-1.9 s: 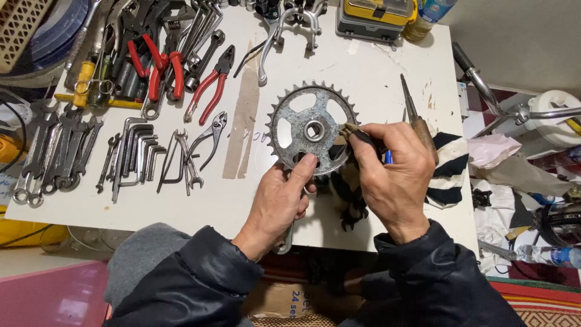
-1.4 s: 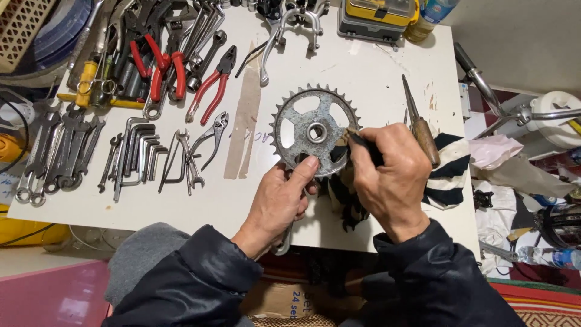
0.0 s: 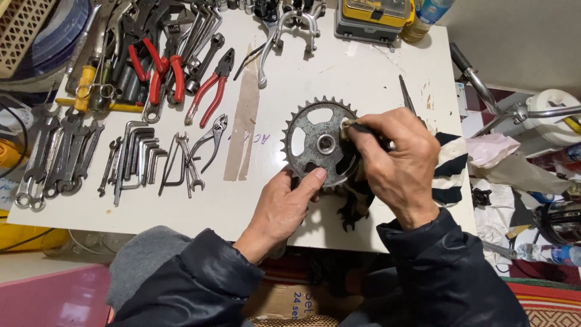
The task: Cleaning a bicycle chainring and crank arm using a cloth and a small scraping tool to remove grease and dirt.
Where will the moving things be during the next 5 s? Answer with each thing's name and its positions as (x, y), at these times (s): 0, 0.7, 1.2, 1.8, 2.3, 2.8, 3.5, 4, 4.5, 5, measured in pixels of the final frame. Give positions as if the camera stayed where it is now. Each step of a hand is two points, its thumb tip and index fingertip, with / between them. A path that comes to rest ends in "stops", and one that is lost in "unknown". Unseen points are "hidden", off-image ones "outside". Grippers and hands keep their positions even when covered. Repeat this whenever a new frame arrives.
metal chainring with crank arm: (326, 144) (324, 148) (318, 142) (333, 156) (332, 154) (336, 155) (340, 164) (342, 164) (341, 166) (342, 171)
black and tan striped cloth: (360, 179) (359, 179) (373, 156) (356, 155) (357, 146) (361, 148) (360, 143) (364, 145) (373, 147) (356, 149)
left hand: (322, 167)/(316, 196) (322, 167)/(313, 193) (316, 166)/(314, 188) (331, 169)/(321, 198) (328, 170)/(318, 200) (330, 169)/(325, 209) (331, 187)/(319, 215) (336, 183)/(322, 215) (331, 188)/(316, 214) (336, 189)/(323, 204)
right hand: (356, 125)/(355, 125) (357, 120)/(357, 119) (401, 101)/(406, 97) (350, 126)/(351, 127) (347, 125)/(365, 122) (368, 109)/(360, 131) (356, 125)/(358, 115) (357, 125)/(358, 110) (373, 108)/(374, 97) (346, 131)/(357, 121)

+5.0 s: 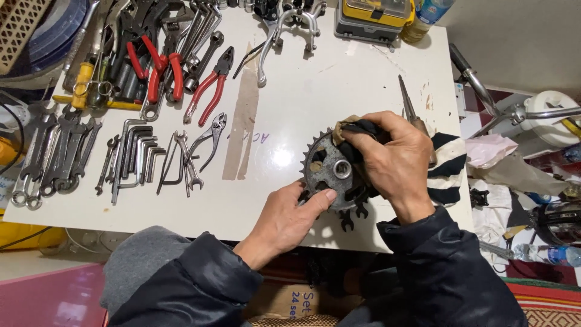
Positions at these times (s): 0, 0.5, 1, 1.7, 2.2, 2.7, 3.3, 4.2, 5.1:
metal chainring with crank arm: (341, 169) (347, 171) (343, 170) (344, 176) (348, 177) (348, 157) (303, 154) (297, 158) (303, 174)
black and tan striped cloth: (356, 147) (371, 159) (366, 160) (368, 169) (374, 171) (374, 167) (334, 175) (346, 159) (339, 185)
left hand: (335, 187)/(322, 202) (334, 195)/(324, 210) (330, 191)/(321, 207) (334, 196)/(318, 218) (337, 200)/(323, 218) (330, 184)/(301, 149) (292, 145)/(288, 146) (283, 140)/(276, 142) (292, 154)/(287, 157)
right hand: (346, 130)/(356, 120) (357, 132)/(364, 125) (350, 131)/(360, 124) (351, 136)/(364, 135) (355, 137)/(367, 136) (379, 115)/(376, 126) (345, 129)/(343, 140) (347, 123)/(341, 118) (336, 150)/(331, 143)

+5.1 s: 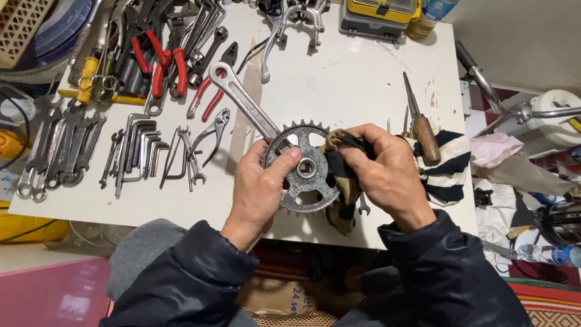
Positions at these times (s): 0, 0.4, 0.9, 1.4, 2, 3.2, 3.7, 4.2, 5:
metal chainring with crank arm: (306, 167) (310, 172) (298, 165) (305, 170) (312, 181) (318, 190) (320, 192) (317, 189) (314, 185)
black and tan striped cloth: (341, 179) (344, 180) (355, 161) (339, 173) (337, 164) (331, 164) (336, 170) (346, 175) (356, 185)
left hand: (296, 147)/(291, 150) (306, 153)/(298, 155) (258, 119)/(299, 129) (273, 123)/(304, 134) (293, 129)/(312, 143) (305, 135)/(324, 155) (300, 138)/(323, 161) (296, 141)/(319, 152) (294, 137)/(315, 149)
right hand: (339, 144)/(334, 137) (344, 144)/(346, 150) (360, 116)/(357, 115) (337, 146)/(335, 139) (340, 142)/(338, 131) (332, 154)/(324, 155) (338, 157)/(329, 156) (350, 153)/(344, 144) (351, 152)/(352, 147)

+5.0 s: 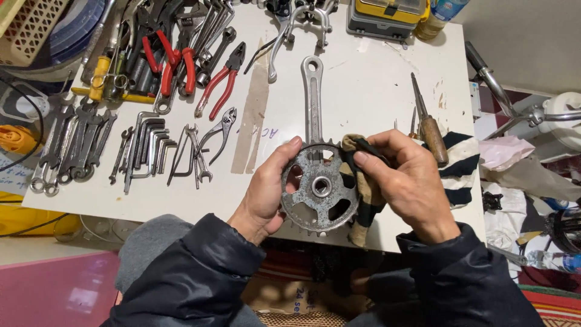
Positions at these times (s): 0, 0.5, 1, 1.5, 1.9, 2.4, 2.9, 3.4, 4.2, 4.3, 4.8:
metal chainring with crank arm: (320, 185) (321, 187) (323, 189) (324, 189) (323, 190) (312, 191) (319, 183) (301, 201) (317, 197) (308, 199) (310, 166)
black and tan striped cloth: (362, 186) (358, 181) (337, 162) (338, 161) (332, 161) (372, 150) (352, 169) (370, 162) (326, 168) (372, 152) (363, 164)
left hand: (301, 136)/(322, 149) (298, 137)/(320, 149) (299, 138)/(320, 151) (298, 135)/(336, 159) (299, 143)/(322, 164) (301, 146)/(328, 170) (294, 138)/(317, 157) (295, 146)/(323, 167) (301, 149)/(318, 172) (296, 156)/(321, 174) (290, 147)/(315, 157)
right hand: (358, 153)/(359, 147) (354, 158)/(346, 149) (341, 156)/(333, 153) (343, 154)/(334, 151) (337, 158)/(327, 155) (318, 160)/(307, 161) (356, 162)/(353, 158) (301, 175)/(291, 173) (326, 161)/(317, 161) (314, 164)/(303, 165) (294, 193)/(291, 191)

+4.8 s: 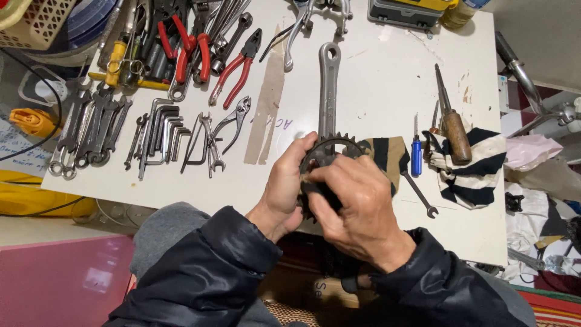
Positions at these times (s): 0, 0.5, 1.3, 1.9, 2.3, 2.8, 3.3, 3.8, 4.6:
black and tan striped cloth: (385, 158) (383, 157) (384, 159) (384, 158) (385, 155) (385, 154) (384, 152) (384, 152) (366, 175)
left hand: (306, 139)/(332, 149) (302, 135)/(327, 149) (307, 134)/(332, 144) (302, 115)/(315, 134) (294, 116)/(307, 130) (294, 116)/(306, 134) (285, 115)/(296, 120) (284, 116)/(297, 124) (279, 124)/(277, 139)
right hand: (310, 186)/(307, 183) (305, 185)/(304, 183) (306, 185)/(303, 181) (319, 207)/(324, 205) (318, 201)/(322, 200) (322, 196)/(314, 188) (345, 201)/(331, 191) (351, 201)/(332, 193) (364, 166)/(370, 172)

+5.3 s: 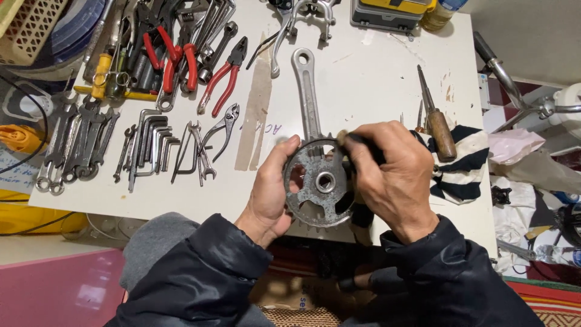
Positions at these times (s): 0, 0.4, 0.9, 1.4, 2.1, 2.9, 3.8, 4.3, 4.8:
metal chainring with crank arm: (324, 181) (325, 182) (326, 182) (326, 183) (312, 163) (321, 175) (330, 193) (334, 200) (340, 188)
black and tan striped cloth: (357, 168) (343, 153) (342, 146) (354, 155) (362, 166) (397, 124) (345, 143) (344, 139) (374, 130)
left hand: (296, 137)/(316, 151) (297, 137)/(305, 153) (300, 136)/(322, 150) (299, 138)/(313, 149) (277, 116)/(291, 133) (285, 133)/(303, 146) (318, 136)/(336, 160) (322, 144)/(338, 164) (327, 135)/(332, 158)
right hand: (347, 136)/(351, 139) (333, 140)/(338, 137) (329, 135)/(333, 128) (352, 115)/(351, 114) (356, 179)/(348, 151) (423, 117)/(411, 113) (344, 132)/(347, 136) (337, 151)/(341, 152) (369, 123)/(368, 125)

